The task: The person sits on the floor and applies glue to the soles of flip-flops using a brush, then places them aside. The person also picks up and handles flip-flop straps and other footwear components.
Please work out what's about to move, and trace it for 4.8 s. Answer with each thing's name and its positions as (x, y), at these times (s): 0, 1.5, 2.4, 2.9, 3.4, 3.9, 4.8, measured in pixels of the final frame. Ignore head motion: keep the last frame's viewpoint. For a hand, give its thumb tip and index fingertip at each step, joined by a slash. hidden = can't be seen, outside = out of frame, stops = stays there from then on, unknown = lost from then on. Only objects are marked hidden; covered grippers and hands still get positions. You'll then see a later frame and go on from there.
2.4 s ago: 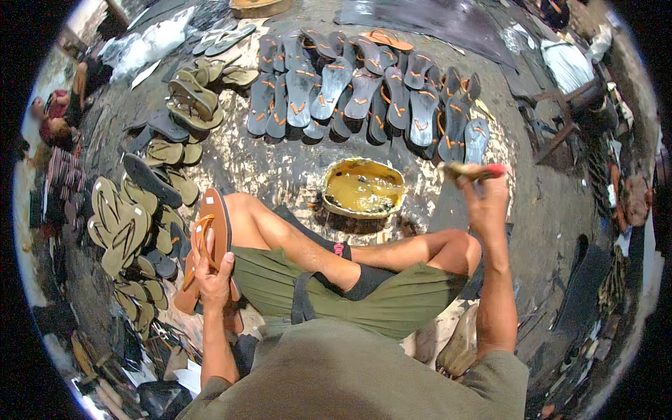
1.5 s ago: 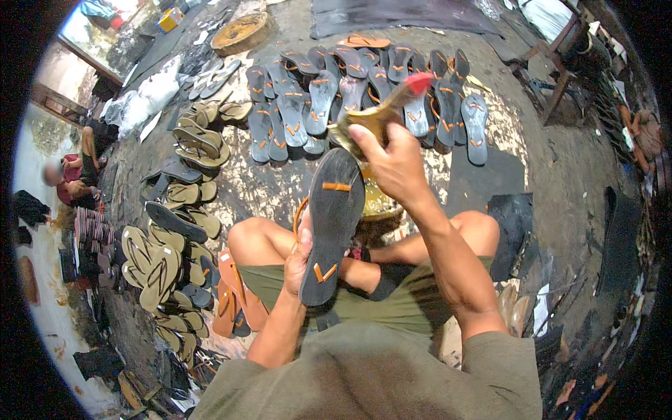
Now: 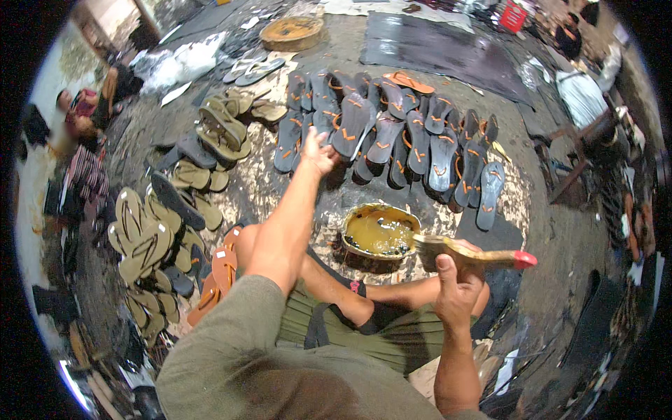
wooden glue brush with red tip: (475, 255) (502, 216) (431, 199) (366, 288) (370, 293) (494, 267) (394, 223)
brown flip-flop with dark sole and orange strap: hidden (234, 248) (333, 260) (322, 213) (352, 208) (381, 136) (381, 136)
left hand: (311, 126)/(326, 133) (224, 258)/(228, 235) (298, 257)/(309, 228) (295, 204)/(302, 182) (326, 196)/(343, 188) (311, 140)/(326, 142) (189, 295)/(194, 280)
right hand: (440, 259)/(451, 242) (481, 211)/(481, 210) (406, 202)/(409, 189) (340, 298)/(343, 282) (351, 303)/(354, 285) (472, 261)/(477, 251) (389, 229)/(395, 221)

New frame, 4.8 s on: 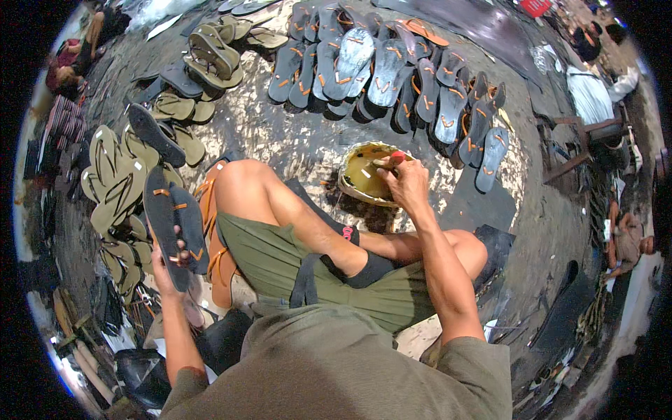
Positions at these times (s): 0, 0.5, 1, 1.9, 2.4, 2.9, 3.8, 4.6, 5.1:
wooden glue brush with red tip: (390, 162) (521, 173) (387, 178) (374, 186) (442, 93) (364, 228) (510, 213) (401, 153) (482, 150)
brown flip-flop with dark sole and orange strap: (165, 226) (216, 176) (338, 180) (325, 146) (365, 173) (351, 145) (415, 81) stops
brown flip-flop with dark sole and orange strap: hidden hidden hidden hidden hidden hidden hidden (217, 199) (287, 176)
left hand: (164, 246)/(168, 228) (216, 209)/(215, 169) (308, 198)/(323, 158) (290, 150)/(314, 127) (326, 159)/(353, 140) (333, 131)/(367, 121) (267, 116)/(290, 125) (232, 239)/(212, 208) (257, 173)/(275, 152)
right hand: (384, 168)/(390, 159) (505, 165)/(503, 162) (359, 181)/(369, 161) (346, 199)/(351, 179) (407, 110)/(414, 98) (341, 242)/(342, 218) (497, 206)/(490, 205) (393, 161)/(396, 149) (460, 141)/(456, 136)

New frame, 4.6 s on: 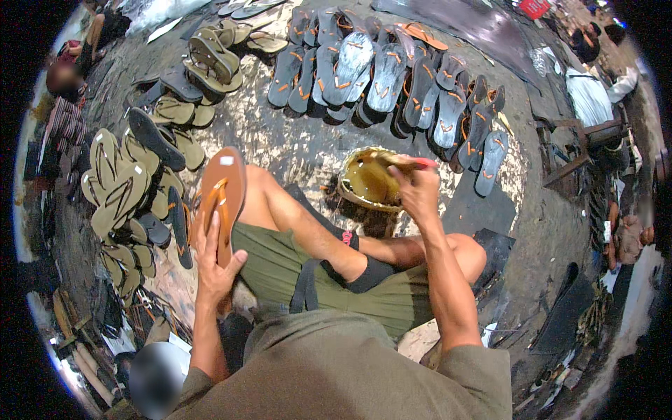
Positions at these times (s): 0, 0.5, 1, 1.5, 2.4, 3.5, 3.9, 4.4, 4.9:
wooden glue brush with red tip: (405, 163) (486, 162) (437, 121) (403, 156) (463, 211) (390, 167) (473, 181) (384, 161) (423, 155)
brown flip-flop with dark sole and orange strap: (220, 205) (290, 183) (347, 212) (332, 180) (292, 72) stops
brown flip-flop with dark sole and orange strap: (180, 226) (180, 226) (180, 226) (180, 226) (180, 226) (157, 208) (216, 198) (323, 191) (337, 204)
left hand: (234, 245)/(214, 213) (262, 180)/(280, 159) (316, 205)/(334, 178) (300, 172)/(316, 142) (280, 59)/(304, 66) (166, 241)/(146, 221) (223, 230)/(215, 200) (294, 181)/(315, 156) (298, 204)/(318, 178)
right hand: (397, 170)/(400, 158) (465, 154)/(461, 147) (412, 134)/(414, 126) (369, 179)/(379, 158) (427, 215)/(432, 201) (387, 179)/(391, 168) (463, 190)/(468, 178) (348, 176)/(361, 155) (402, 155)/(404, 144)

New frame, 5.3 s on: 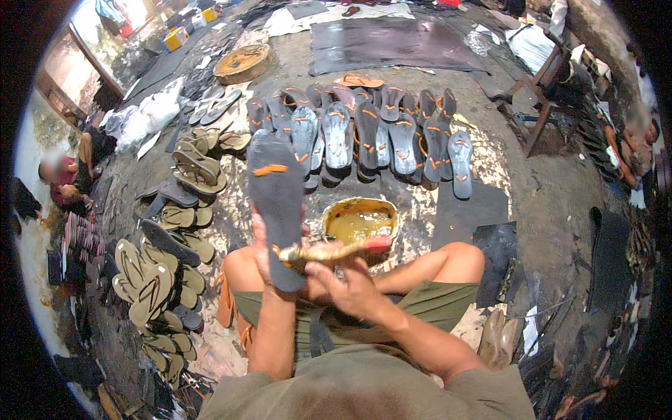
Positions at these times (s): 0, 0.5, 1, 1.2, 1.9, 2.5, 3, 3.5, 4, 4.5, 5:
wooden glue brush with red tip: (334, 251) (350, 207) (518, 254) (520, 253) (397, 196) (366, 208) (462, 173) (340, 203) (371, 188) (325, 287) (342, 260)
brown flip-flop with dark sole and orange strap: (278, 208) (324, 212) (394, 188) (393, 138) (399, 147) stops
brown flip-flop with dark sole and orange strap: hidden hidden hidden hidden (225, 291) (221, 277) (279, 300) (305, 248) (307, 252) (274, 206) (315, 210)
left hand: (257, 220)/(268, 197) (298, 211)/(310, 190) (379, 172)/(397, 174) (389, 145)/(399, 151) (263, 329)/(248, 318) (231, 295)/(209, 280) (285, 328)/(280, 301) (277, 252)/(288, 226) (273, 262)/(289, 235) (251, 216)/(262, 193) (293, 217)/(305, 193)
right hand: (312, 274)/(309, 258) (327, 237)/(325, 220) (496, 255)/(504, 237) (493, 253)/(502, 236) (377, 207)/(378, 201) (365, 218)/(366, 207) (443, 179)/(447, 169) (318, 224)/(323, 207) (351, 197)/(352, 187) (312, 298)/(307, 283) (326, 271)/(320, 255)

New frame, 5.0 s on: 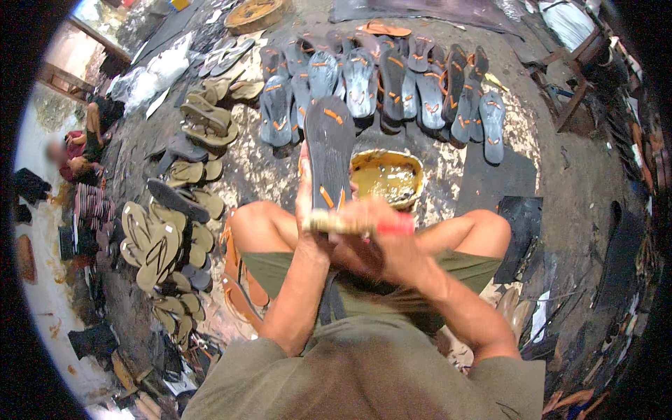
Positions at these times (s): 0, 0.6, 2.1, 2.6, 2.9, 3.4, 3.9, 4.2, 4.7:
wooden glue brush with red tip: (359, 223) (536, 210) (354, 137) (390, 158) (358, 127) (356, 192) (562, 247) (576, 265) (478, 164)
brown flip-flop with dark sole and orange strap: (331, 163) (423, 81) stops
brown flip-flop with dark sole and orange strap: hidden hidden (318, 220) (324, 216) (311, 209) (326, 178) (428, 160) (481, 121) (485, 117)
left hand: (305, 171)/(320, 143) (331, 110)/(341, 103) (286, 205)/(307, 184) (287, 218)/(301, 188) (270, 205)/(303, 181) (296, 165)/(323, 151) (411, 133)/(434, 139) (458, 114)/(461, 118) (213, 272)/(203, 272)
right hand: (341, 234)/(334, 216) (510, 206)/(515, 194) (339, 161)/(342, 145) (371, 159)/(376, 147) (338, 155)/(341, 136) (335, 211)/(332, 192) (530, 248)/(537, 232) (560, 257)/(567, 242) (465, 167)/(463, 169)

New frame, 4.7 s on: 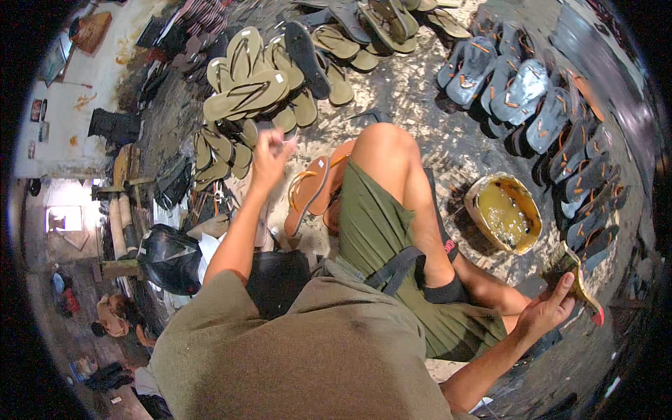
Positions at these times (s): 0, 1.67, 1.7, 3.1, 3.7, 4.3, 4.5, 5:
wooden glue brush with red tip: (575, 283) (567, 223) (577, 224) (563, 310) (575, 250) (548, 251) (603, 278) (499, 231)
brown flip-flop with dark sole and orange strap: (306, 193) (471, 215) (471, 214) (503, 64) (508, 68) stops
brown flip-flop with dark sole and orange strap: (333, 174) (333, 174) (333, 174) (333, 174) (341, 160) (320, 118) (378, 141) (494, 202)
left hand: (298, 147)/(286, 138) (454, 194)/(470, 172) (449, 191)/(467, 174) (474, 71)/(485, 83) (340, 184)/(341, 166) (326, 151)/(314, 122) (360, 159)/(359, 126) (439, 174)/(458, 154)
right hand: (570, 277)/(563, 274) (554, 212)/(558, 200) (560, 211)/(563, 199) (547, 299)/(557, 289) (561, 240)/(557, 233) (547, 256)/(556, 247) (595, 268)/(596, 262) (478, 214)/(497, 199)

